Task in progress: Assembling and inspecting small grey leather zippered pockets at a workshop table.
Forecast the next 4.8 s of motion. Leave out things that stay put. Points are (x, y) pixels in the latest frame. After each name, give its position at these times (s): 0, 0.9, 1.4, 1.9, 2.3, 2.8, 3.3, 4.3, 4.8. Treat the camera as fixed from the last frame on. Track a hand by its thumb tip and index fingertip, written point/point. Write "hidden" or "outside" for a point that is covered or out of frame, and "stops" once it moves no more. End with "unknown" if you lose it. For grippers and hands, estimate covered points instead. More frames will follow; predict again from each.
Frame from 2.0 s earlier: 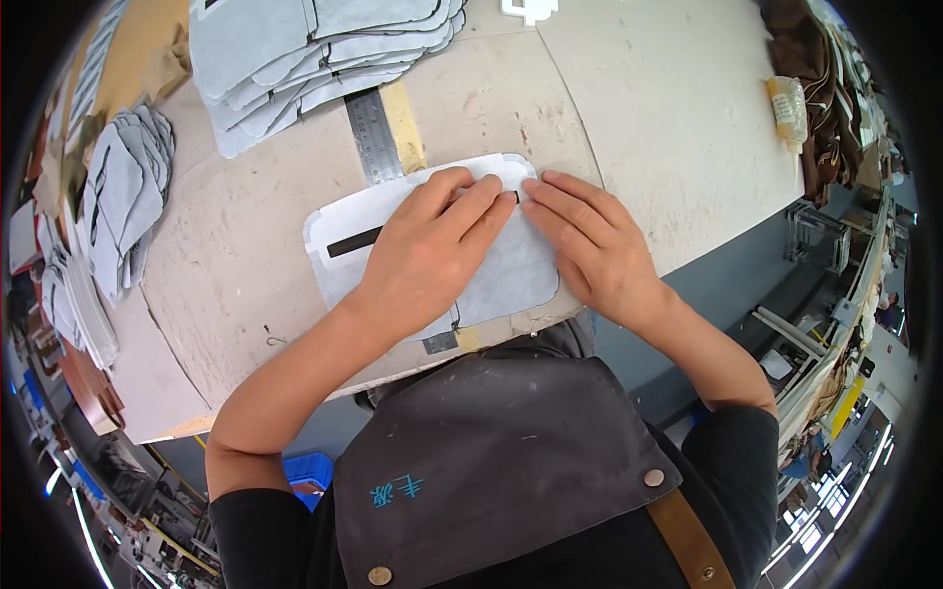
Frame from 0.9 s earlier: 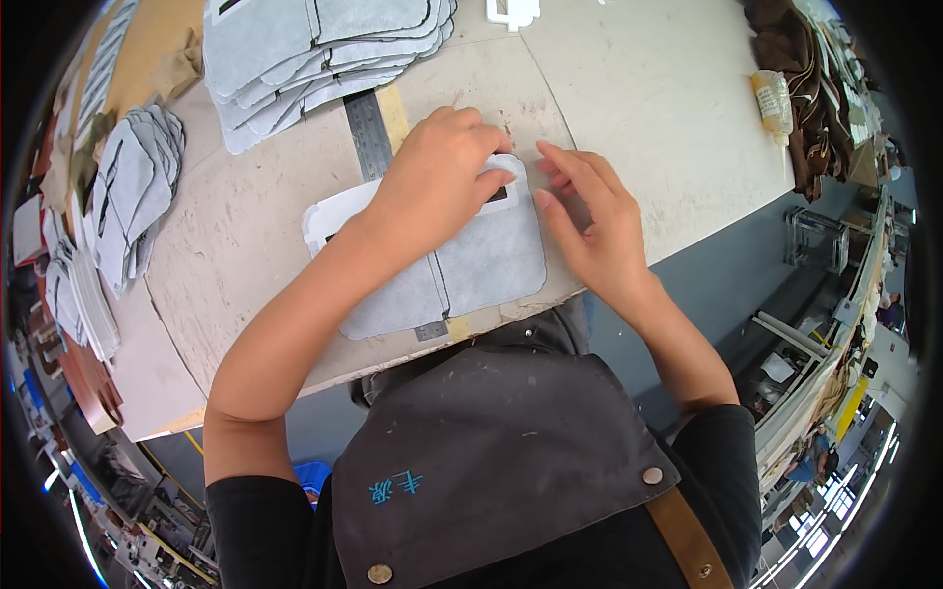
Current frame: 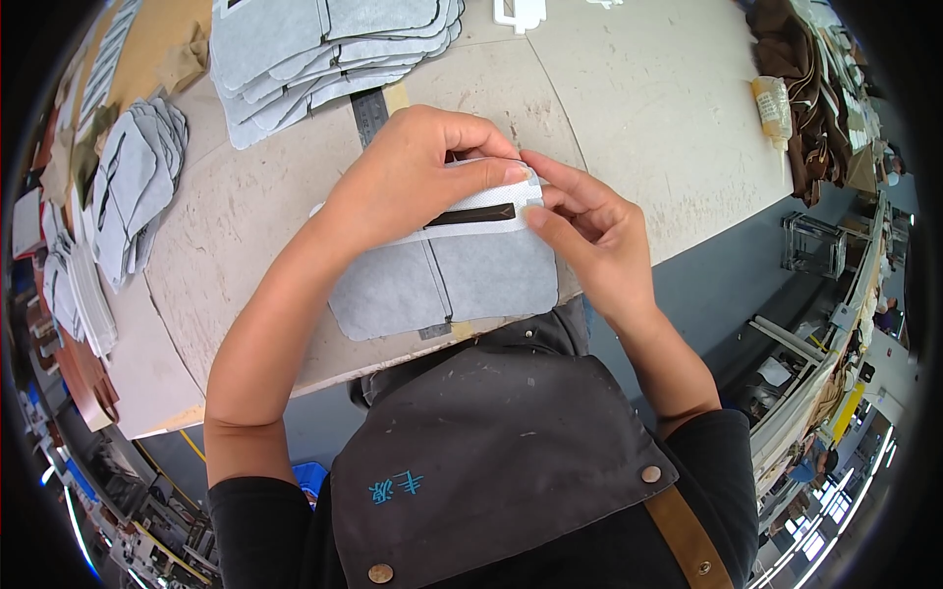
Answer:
left hand: (520, 175)/(511, 174) (468, 220)/(491, 200) (467, 231)/(496, 203) (468, 234)/(495, 204) (469, 233)/(495, 203) (469, 232)/(494, 204) (487, 174)/(496, 143) (508, 182)/(501, 181) (511, 183)/(506, 180)
right hand: (520, 216)/(520, 157) (524, 198)/(523, 159) (523, 201)/(519, 185) (524, 198)/(523, 186) (542, 232)/(525, 200) (545, 244)/(528, 204) (542, 234)/(532, 190) (519, 224)/(515, 173) (503, 230)/(505, 164)

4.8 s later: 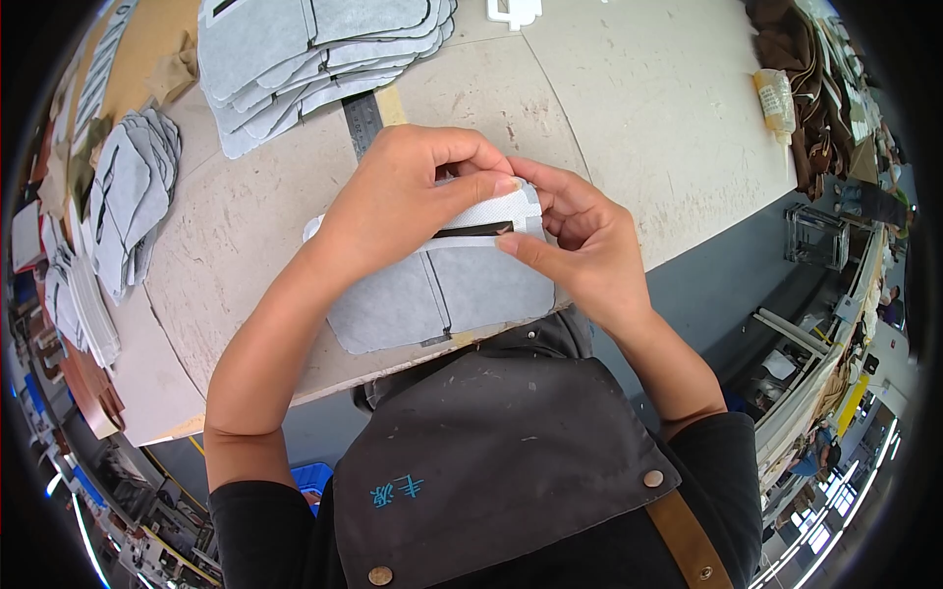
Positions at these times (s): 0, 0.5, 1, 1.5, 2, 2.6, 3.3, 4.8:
grey pocket panel with zipper slot: (432, 265) (433, 266) (433, 264) (435, 263) (435, 264) (432, 264) (432, 261) (352, 194)
left hand: (508, 186)/(503, 183) (508, 182)/(503, 183) (506, 181)/(499, 180) (503, 178)/(497, 178) (505, 178)/(498, 178) (496, 174)/(492, 165) (311, 303)/(317, 275) (245, 182)/(243, 171)
right hand: (501, 234)/(502, 166) (516, 222)/(512, 166) (523, 216)/(516, 167) (523, 209)/(518, 164) (514, 212)/(511, 165) (517, 206)/(512, 160) (563, 238)/(531, 200) (449, 131)/(454, 113)

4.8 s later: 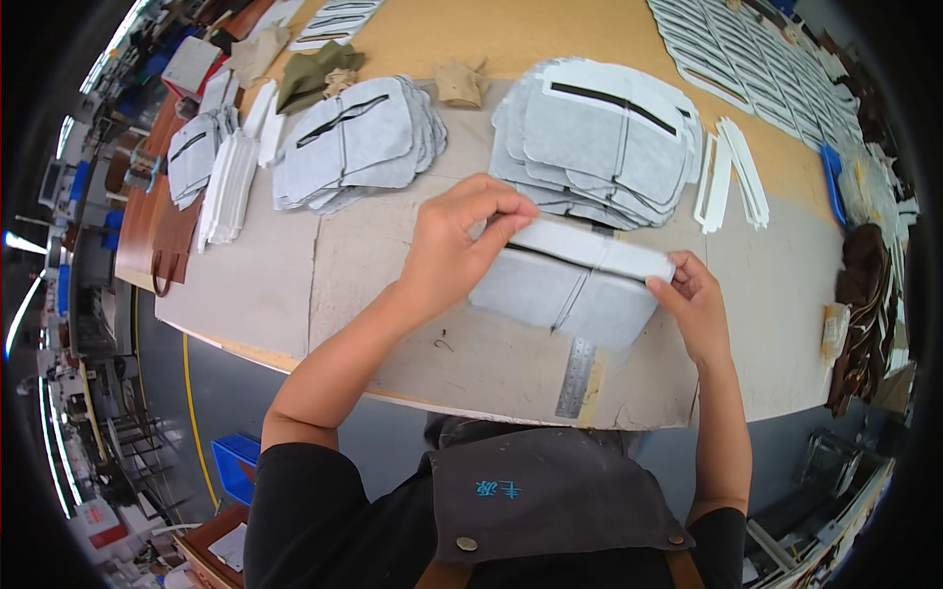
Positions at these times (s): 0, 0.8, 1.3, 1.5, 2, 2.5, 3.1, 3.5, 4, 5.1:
grey pocket panel with zipper slot: (575, 283) (582, 128) stops
bunch of white slotted strips: (713, 181) (693, 173) (720, 228) (707, 293) (718, 318) (737, 328) (748, 315) (706, 269) (750, 341) (720, 300)
white slotted strip: hidden hidden hidden hidden hidden hidden (772, 348) (847, 361) (772, 359) (830, 369)
left hand: (517, 222)/(522, 214) (555, 246)/(548, 247) (701, 285)/(686, 280) (725, 299)/(718, 295) (733, 337)/(724, 323) (743, 347)/(734, 333) (756, 344)/(744, 326) (725, 282)/(710, 280) (768, 370)/(760, 357) (737, 326)/(723, 307)
right hand: (646, 277)/(651, 267) (680, 192)/(705, 187) (716, 246)/(717, 237) (696, 321)/(695, 312) (705, 351)/(710, 351) (725, 355)/(725, 359) (756, 360)/(754, 364) (836, 380)/(829, 373) (750, 378)/(746, 378) (837, 392)/(833, 384)

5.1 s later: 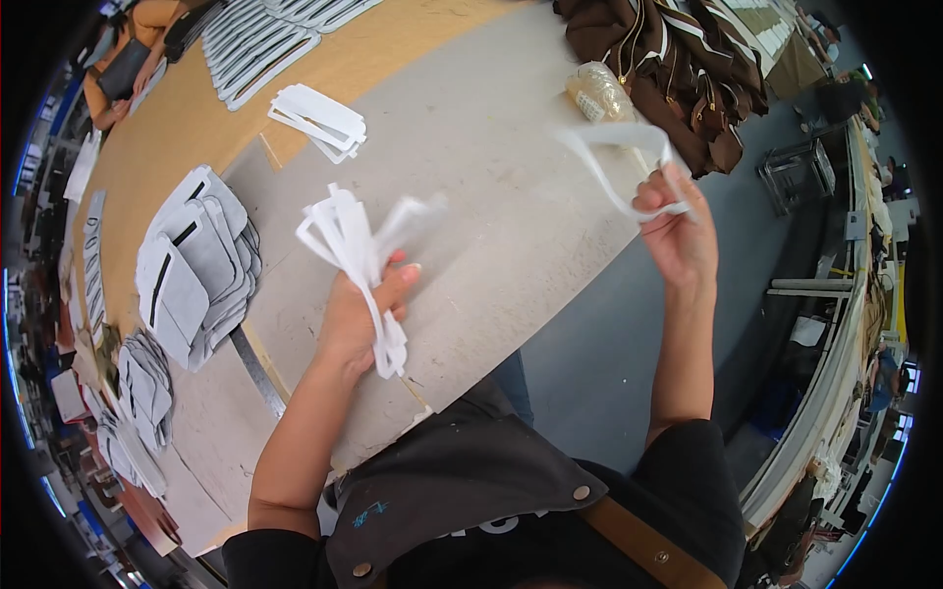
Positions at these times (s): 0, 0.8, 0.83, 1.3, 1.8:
bunch of white slotted strips: (361, 277) (424, 273) (427, 272) (419, 278) (410, 287)
white slotted strip: (626, 159) (552, 185) stops
white slotted strip: (395, 236) (445, 233) (451, 230) (461, 236) (492, 229)
left hand: (418, 267)/(402, 257) (464, 250)/(451, 237) (466, 248)/(456, 237) (456, 245)/(455, 246) (438, 259)/(436, 263)
right hand: (675, 167)/(658, 166) (571, 206)/(582, 198) (552, 226)/(560, 220) (469, 278)/(469, 277) (530, 262)/(552, 235)

